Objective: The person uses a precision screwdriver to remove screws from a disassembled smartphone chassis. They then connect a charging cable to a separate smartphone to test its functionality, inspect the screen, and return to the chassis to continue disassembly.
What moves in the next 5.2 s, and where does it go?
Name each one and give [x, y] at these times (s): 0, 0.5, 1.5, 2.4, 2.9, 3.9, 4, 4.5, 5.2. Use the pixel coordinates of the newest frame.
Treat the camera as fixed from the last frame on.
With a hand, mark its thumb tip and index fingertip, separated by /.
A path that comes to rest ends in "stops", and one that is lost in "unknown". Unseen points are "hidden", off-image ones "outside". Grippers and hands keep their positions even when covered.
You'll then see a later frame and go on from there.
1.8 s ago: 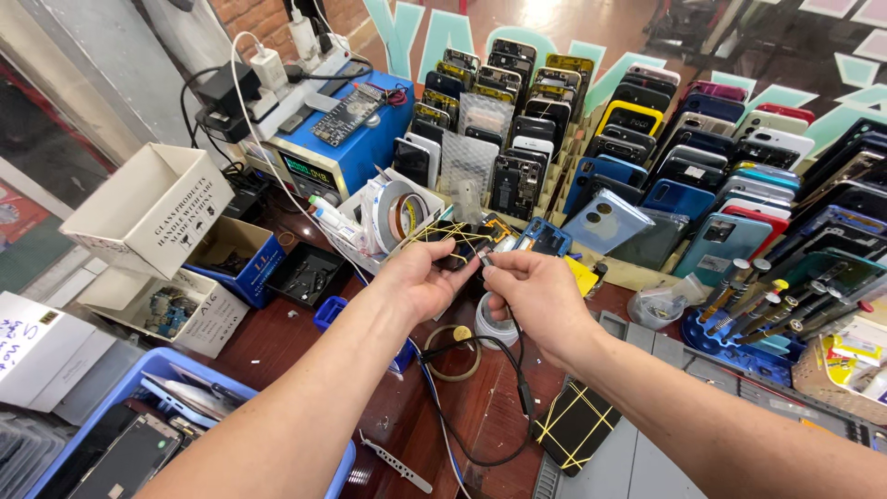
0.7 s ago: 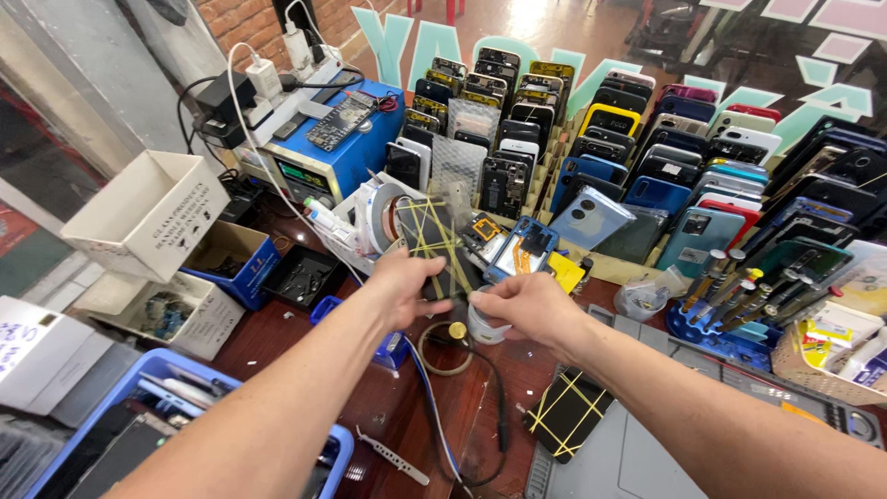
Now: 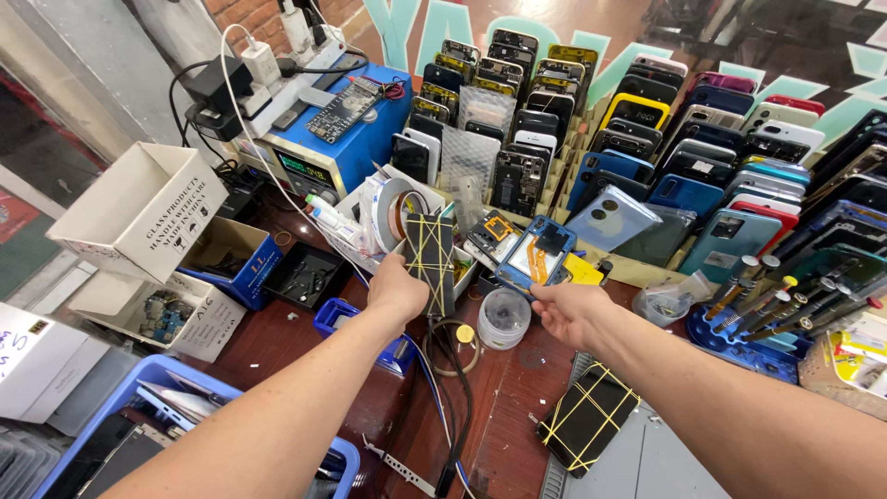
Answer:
smartphone wrapped in yellow rubber bands: [430, 263] [436, 264] [455, 282] hidden hidden hidden hidden hidden hidden
blue phone chassis with orange flex cables: [538, 255] [543, 267] outside outside outside outside outside outside outside
left hand: [421, 284]/[402, 261] [426, 276]/[408, 255] [798, 338]/[804, 325] outside outside outside outside outside outside
right hand: [535, 289]/[536, 292] [553, 300]/[558, 301] [873, 414]/[846, 409] outside outside outside outside outside outside

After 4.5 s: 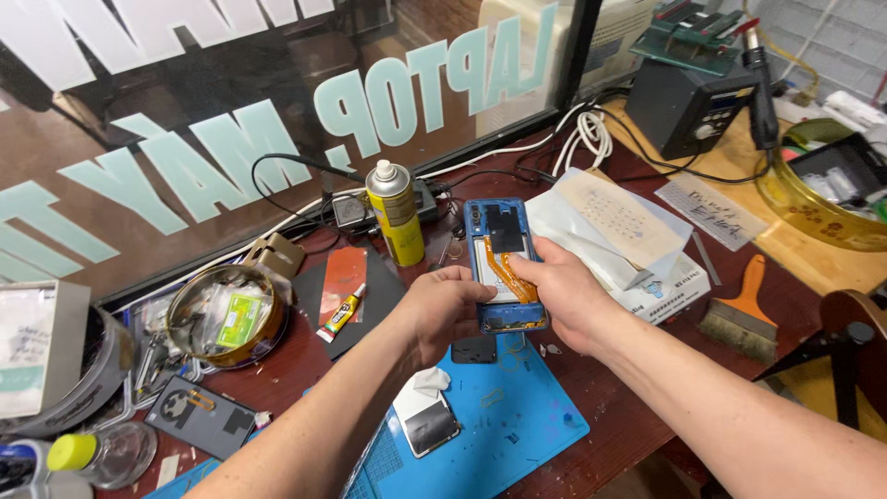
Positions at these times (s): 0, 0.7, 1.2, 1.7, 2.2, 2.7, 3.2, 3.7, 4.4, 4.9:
blue phone chassis with orange flex cables: [504, 265] [245, 329] outside outside outside [192, 392] [363, 288] [469, 267] [562, 240] [582, 230]
gold precision screwdriver: hidden hidden hidden hidden outside [144, 348] [408, 242] [665, 144] [639, 193] [643, 164]
left hand: [493, 283]/[488, 282] [233, 322]/[236, 325] outside outside outside [162, 311]/[182, 315] [349, 261]/[377, 255] [464, 260]/[478, 248] [572, 232]/[530, 198] [612, 247]/[559, 199]
right hand: [513, 256]/[497, 247] [220, 390]/[244, 299] outside outside outside [153, 384]/[156, 378] [364, 263]/[371, 270] [624, 186]/[606, 180] [618, 213]/[613, 216] [638, 158]/[623, 179]

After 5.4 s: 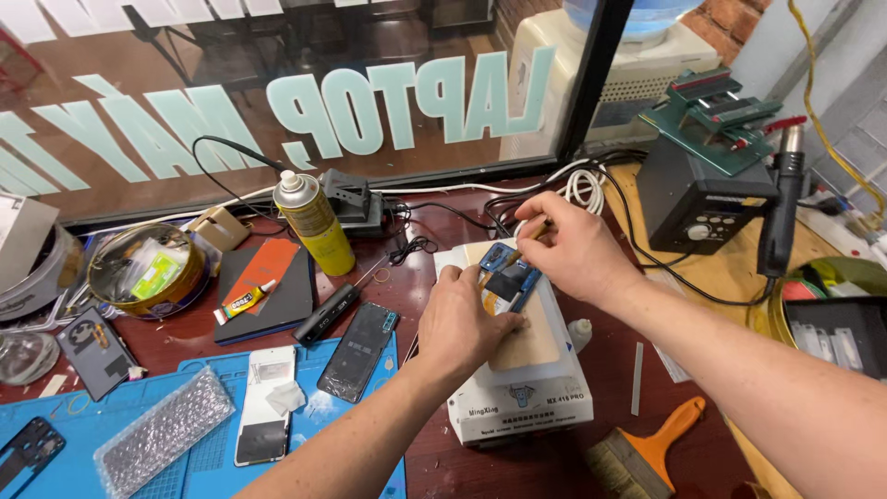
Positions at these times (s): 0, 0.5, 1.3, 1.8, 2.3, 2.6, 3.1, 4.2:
gold precision screwdriver: [534, 237] hidden hidden [510, 251] [515, 242] [517, 250] [524, 242] [525, 246]
left hand: [520, 327]/[481, 279] [517, 326]/[483, 285] [523, 324]/[487, 286] [483, 280]/[450, 261] [486, 295]/[473, 265] [483, 291]/[454, 235] [498, 285]/[497, 272] [501, 286]/[499, 275]
right hand: [524, 239]/[524, 217] [493, 248]/[505, 234] [491, 242]/[475, 240] [508, 235]/[493, 228] [511, 242]/[499, 234] [516, 241]/[503, 232] [519, 233]/[512, 227] [521, 237]/[516, 227]

